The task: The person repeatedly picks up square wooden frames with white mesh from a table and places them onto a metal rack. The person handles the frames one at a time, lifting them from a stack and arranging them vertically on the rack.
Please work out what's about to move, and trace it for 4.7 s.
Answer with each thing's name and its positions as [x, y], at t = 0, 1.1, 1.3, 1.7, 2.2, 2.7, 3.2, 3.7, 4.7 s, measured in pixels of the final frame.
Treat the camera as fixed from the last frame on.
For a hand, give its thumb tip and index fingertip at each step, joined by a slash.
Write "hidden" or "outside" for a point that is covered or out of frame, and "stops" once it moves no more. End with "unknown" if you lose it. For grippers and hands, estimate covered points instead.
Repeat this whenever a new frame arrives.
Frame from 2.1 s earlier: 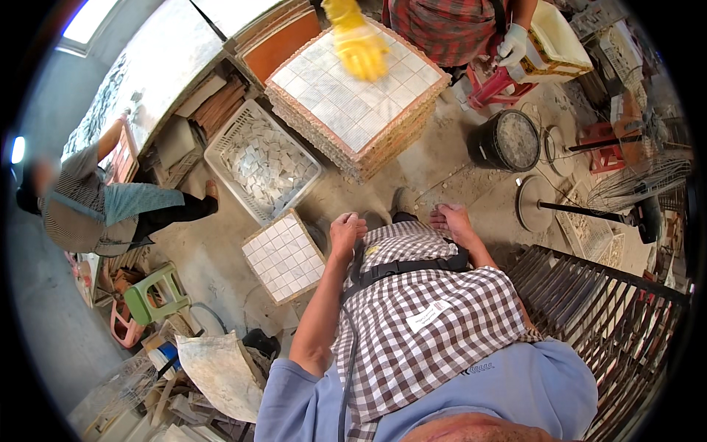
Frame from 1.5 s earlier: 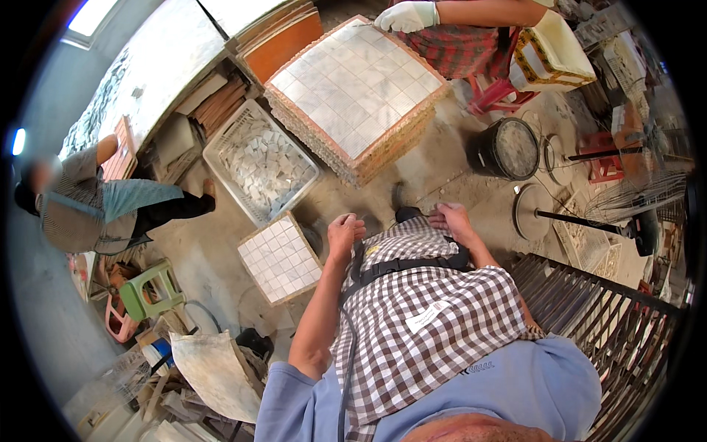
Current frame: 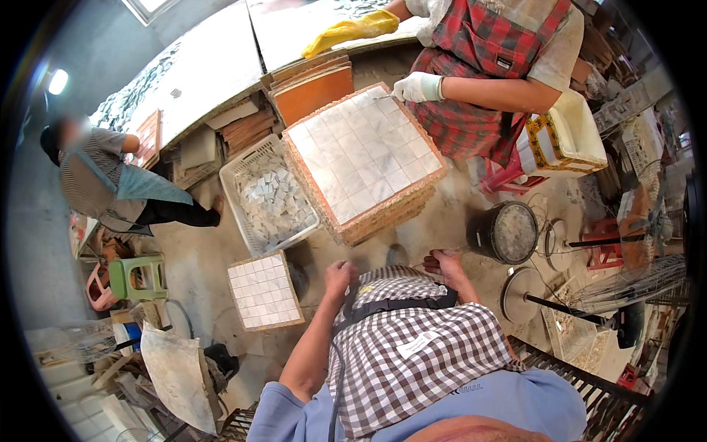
square wooden frame with white mesh tiles: [363, 152] [363, 152] [363, 152] [363, 152] [363, 152] [360, 165] [352, 168] [353, 162] [379, 166]
left hand: [350, 263]/[353, 265] [353, 250]/[356, 252] [352, 253]/[355, 255] [343, 250]/[346, 248] [314, 237]/[304, 230] [319, 242]/[313, 232] [294, 233]/[299, 236] [288, 219]/[300, 219] [294, 231]/[310, 225]
right hand: [435, 252]/[430, 253] [439, 251]/[434, 252] [438, 253]/[433, 254] [439, 248]/[433, 249] [443, 165]/[452, 152] [443, 184]/[449, 172] [448, 166]/[443, 168] [433, 145]/[421, 158] [482, 177]/[469, 187]

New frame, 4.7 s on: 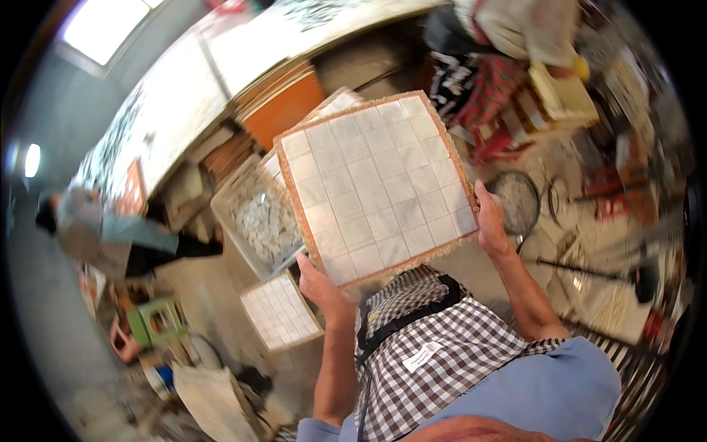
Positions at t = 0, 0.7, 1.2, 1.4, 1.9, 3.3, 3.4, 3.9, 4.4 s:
square wooden frame with white mesh tiles: [377, 187] [544, 333] [484, 276] [481, 274] [501, 269] [537, 232] [535, 232] [541, 231] [544, 228]
left hand: [300, 257]/[316, 247] [478, 308]/[463, 308] [392, 252]/[398, 267] [386, 251]/[391, 260] [415, 228]/[417, 235] [504, 140]/[503, 151] [506, 138]/[504, 150] [486, 165]/[490, 175] [504, 162]/[507, 170]
right hand: [480, 183]/[467, 195] [544, 370]/[533, 375] [509, 321]/[493, 326] [502, 322]/[488, 325] [513, 322]/[500, 324] [546, 292]/[539, 281] [547, 291]/[541, 280] [528, 303]/[523, 293] [537, 294]/[536, 287]

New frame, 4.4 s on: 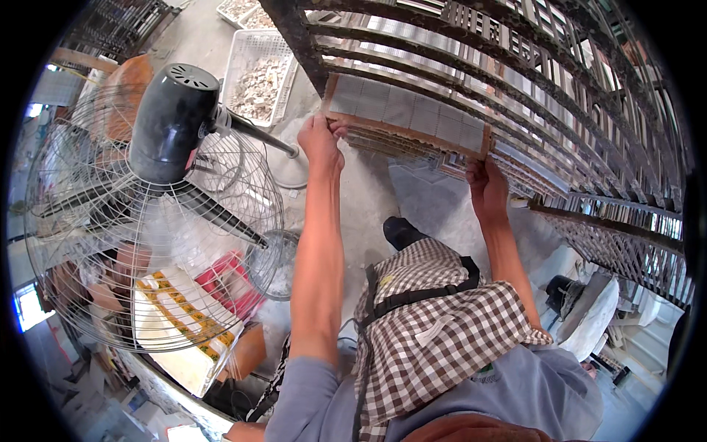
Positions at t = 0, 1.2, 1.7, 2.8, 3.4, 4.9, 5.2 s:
square wooden frame with white mesh tiles: [306, 427] [306, 427] [306, 427] [306, 427] [306, 427] [203, 338] [209, 349]
left hand: [318, 112]/[330, 113] [320, 98]/[331, 97] [332, 124]/[343, 125] [396, 243]/[400, 243] [393, 250]/[396, 247] [316, 321]/[308, 319] [313, 323]/[308, 323]
right hand: [492, 160]/[482, 156] [488, 144]/[480, 134] [489, 140]/[477, 136] [434, 223]/[432, 223] [435, 222]/[434, 224] [310, 190]/[312, 181] [309, 184]/[316, 184]

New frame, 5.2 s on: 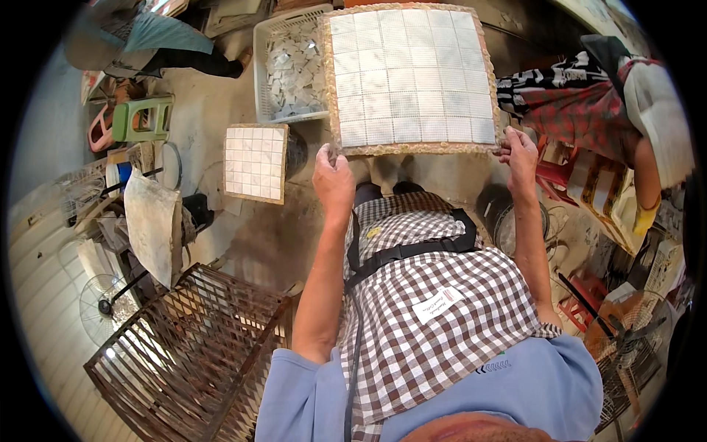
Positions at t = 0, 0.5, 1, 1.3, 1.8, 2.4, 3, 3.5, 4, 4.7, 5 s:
square wooden frame with white mesh tiles: [411, 77] [418, 81] [422, 80] [431, 92] [500, 171] [500, 172] [504, 164] [522, 188] [547, 268] stops
left hand: [339, 155]/[328, 145] [319, 116]/[335, 120] [313, 107]/[331, 109] [297, 117]/[320, 115] [389, 125]/[403, 137] [385, 136]/[400, 146] [389, 121]/[405, 131] [447, 112]/[454, 128] [569, 194]/[562, 202] [565, 193]/[557, 199] [562, 197]/[561, 208]
right hand: [509, 128]/[504, 130] [508, 113]/[489, 115] [514, 112]/[495, 119] [526, 159]/[508, 154] [521, 253]/[508, 249] [529, 248]/[510, 246] [527, 249]/[512, 249] [519, 275]/[508, 265] [513, 324]/[513, 310] [517, 315]/[516, 302] [511, 314]/[514, 302]

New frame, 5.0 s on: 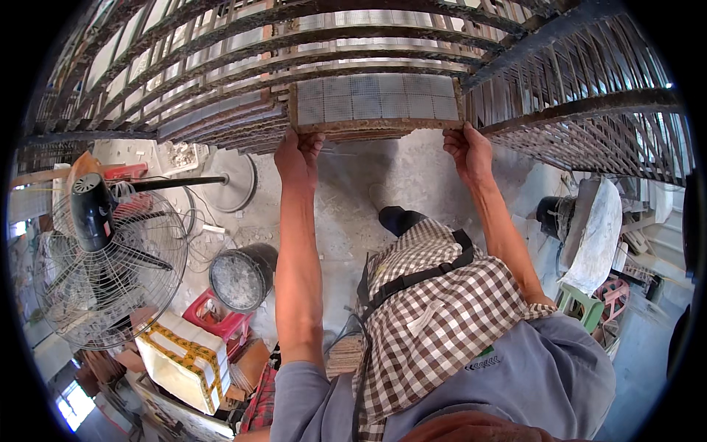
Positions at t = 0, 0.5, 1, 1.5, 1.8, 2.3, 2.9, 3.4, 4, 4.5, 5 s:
square wooden frame with white mesh tiles: [378, 102] [372, 86] [367, 90] hidden hidden hidden hidden hidden hidden hidden hidden
left hand: [287, 127]/[301, 119] [283, 100]/[297, 94] [276, 124]/[293, 118] [346, 262]/[350, 256] [366, 270]/[367, 265] [367, 280]/[372, 278] [363, 277]/[368, 274] [362, 286]/[366, 281] [354, 305]/[356, 298] [333, 320]/[332, 313] [315, 332]/[307, 330]
right hand: [469, 122]/[453, 122] [462, 97]/[451, 96] [464, 101]/[444, 101] [389, 228]/[386, 227] [392, 263]/[391, 257] [401, 249]/[401, 244] [403, 248]/[402, 243] [399, 248]/[398, 242] [374, 259]/[373, 252] [345, 261]/[345, 255] [259, 226]/[246, 211]

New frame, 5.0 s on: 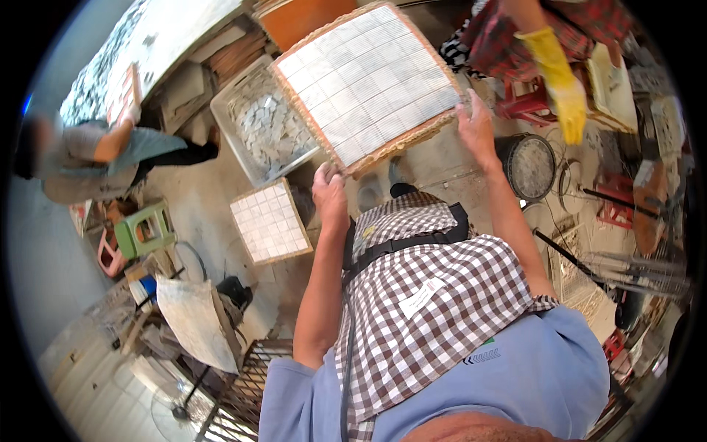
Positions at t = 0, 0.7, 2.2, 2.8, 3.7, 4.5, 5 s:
square wooden frame with white mesh tiles: [368, 84] [345, 103] [339, 86] [581, 86] [617, 275] [633, 247] [638, 235]
left hand: [336, 177]/[326, 164] [321, 181]/[319, 178] [284, 205]/[302, 191] [341, 115]/[349, 116] [463, 142]/[462, 151] [538, 110]/[525, 128] [562, 95]/[553, 114]
right hand: [461, 106]/[470, 91] [472, 102]/[473, 104] [476, 106]/[469, 128] [545, 194]/[527, 198] [541, 282]/[532, 273] [527, 299]/[520, 284] [545, 285]/[541, 271]

